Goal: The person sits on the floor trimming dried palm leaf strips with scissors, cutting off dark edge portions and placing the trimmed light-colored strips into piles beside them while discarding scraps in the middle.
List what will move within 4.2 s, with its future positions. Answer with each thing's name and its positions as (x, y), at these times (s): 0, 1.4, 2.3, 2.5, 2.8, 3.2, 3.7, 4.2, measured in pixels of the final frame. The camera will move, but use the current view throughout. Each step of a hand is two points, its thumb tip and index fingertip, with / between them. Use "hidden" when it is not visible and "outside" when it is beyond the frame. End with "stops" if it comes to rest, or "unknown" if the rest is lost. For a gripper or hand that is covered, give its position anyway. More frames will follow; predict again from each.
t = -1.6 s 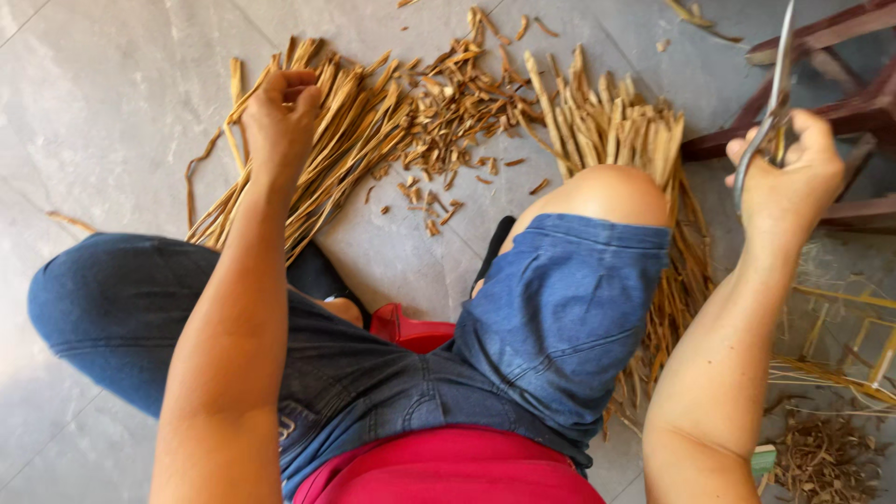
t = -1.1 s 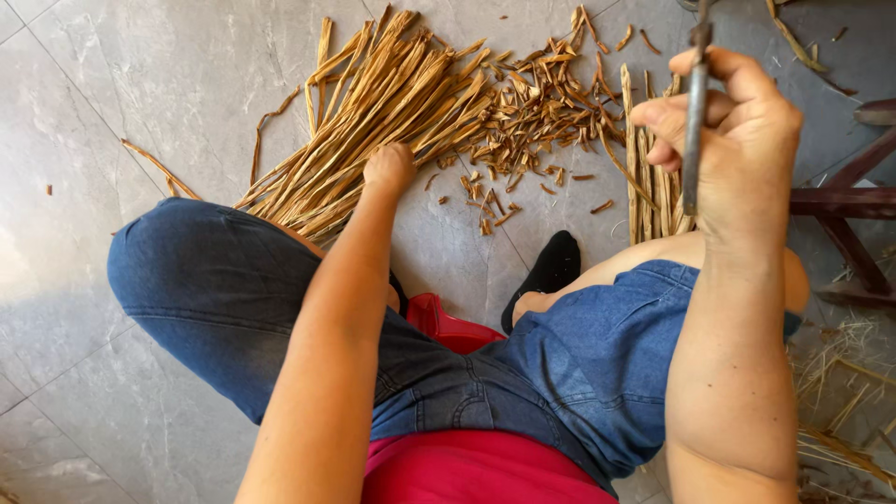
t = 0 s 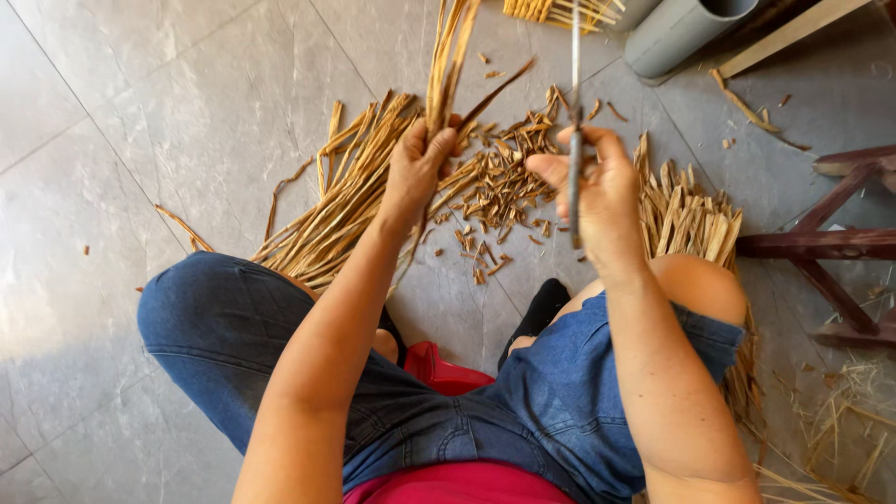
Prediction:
metal scissors: (575, 126) (589, 157) (640, 145) (639, 154) (624, 145) (562, 188) (583, 178) (698, 135)
handful of dried palm leaf strips: (435, 123) (452, 151) (508, 210) (484, 195) (454, 172) (430, 166) (435, 167) (405, 160)
left hand: (454, 128)/(461, 120) (468, 158)/(494, 144) (519, 228)/(540, 230) (510, 215)/(528, 206) (484, 184)/(499, 179) (461, 164)/(477, 162) (459, 169)/(482, 169) (430, 152)/(451, 160)
right hand: (539, 161)/(561, 137) (541, 194)/(563, 164) (570, 184)/(611, 146) (571, 184)/(609, 147) (566, 191)/(595, 141) (531, 236)/(545, 175) (556, 225)/(561, 187) (674, 163)/(662, 150)

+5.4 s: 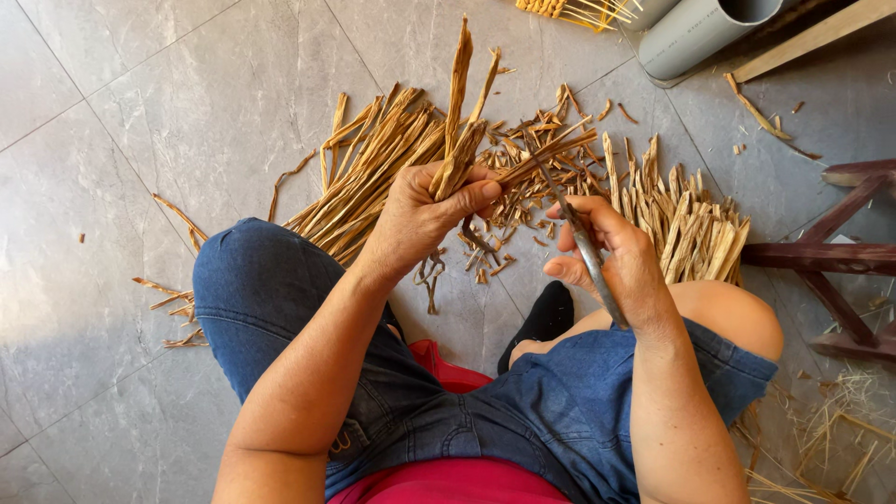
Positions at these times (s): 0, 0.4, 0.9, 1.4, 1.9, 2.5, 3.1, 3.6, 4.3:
metal scissors: (571, 217) (572, 217) (627, 190) (612, 177) (642, 160) (570, 211) (618, 196) (622, 189) (584, 217)
handful of dried palm leaf strips: (452, 171) (451, 175) (475, 186) (504, 204) (497, 198) (443, 162) (461, 184) (495, 208) (480, 213)
left hand: (490, 191)/(498, 184) (487, 195)/(498, 189) (504, 209)/(512, 208) (524, 227)/(538, 248) (515, 204)/(523, 229) (471, 169)/(473, 179) (483, 188)/(493, 200) (502, 205)/(531, 236) (489, 214)/(458, 268)
right hand: (540, 268)/(556, 213) (547, 269)/(556, 226) (563, 229)/(590, 190) (549, 215)/(578, 176) (572, 206)/(598, 166) (541, 248)/(550, 201) (584, 222)/(583, 208) (582, 224)/(597, 183) (562, 261)/(569, 221)

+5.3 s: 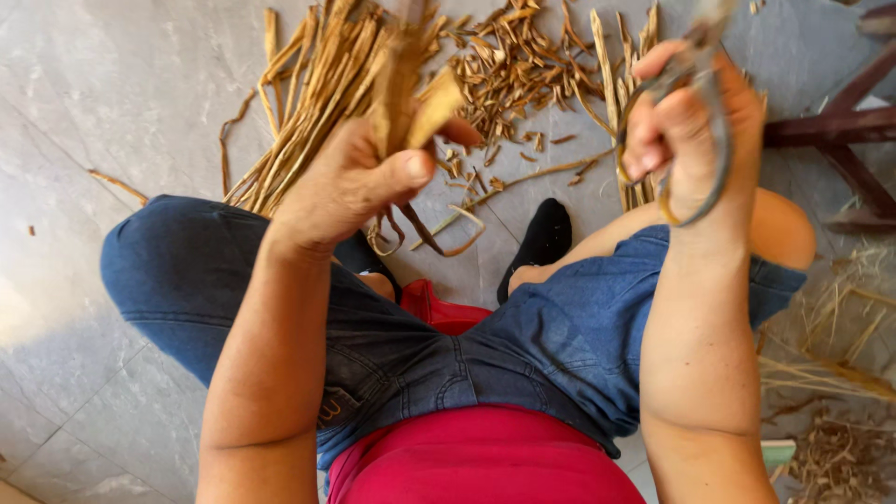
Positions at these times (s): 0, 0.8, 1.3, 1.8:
metal scissors: (700, 49) (874, 261) outside outside
handful of dried palm leaf strips: (403, 126) (540, 119) (556, 176) (574, 83)
left hand: (430, 152)/(461, 156) (560, 128)/(541, 131) (586, 176)/(584, 167) (602, 68)/(590, 57)
right hand: (674, 109)/(648, 92) outside/(878, 230) outside/(866, 231) outside/(891, 252)

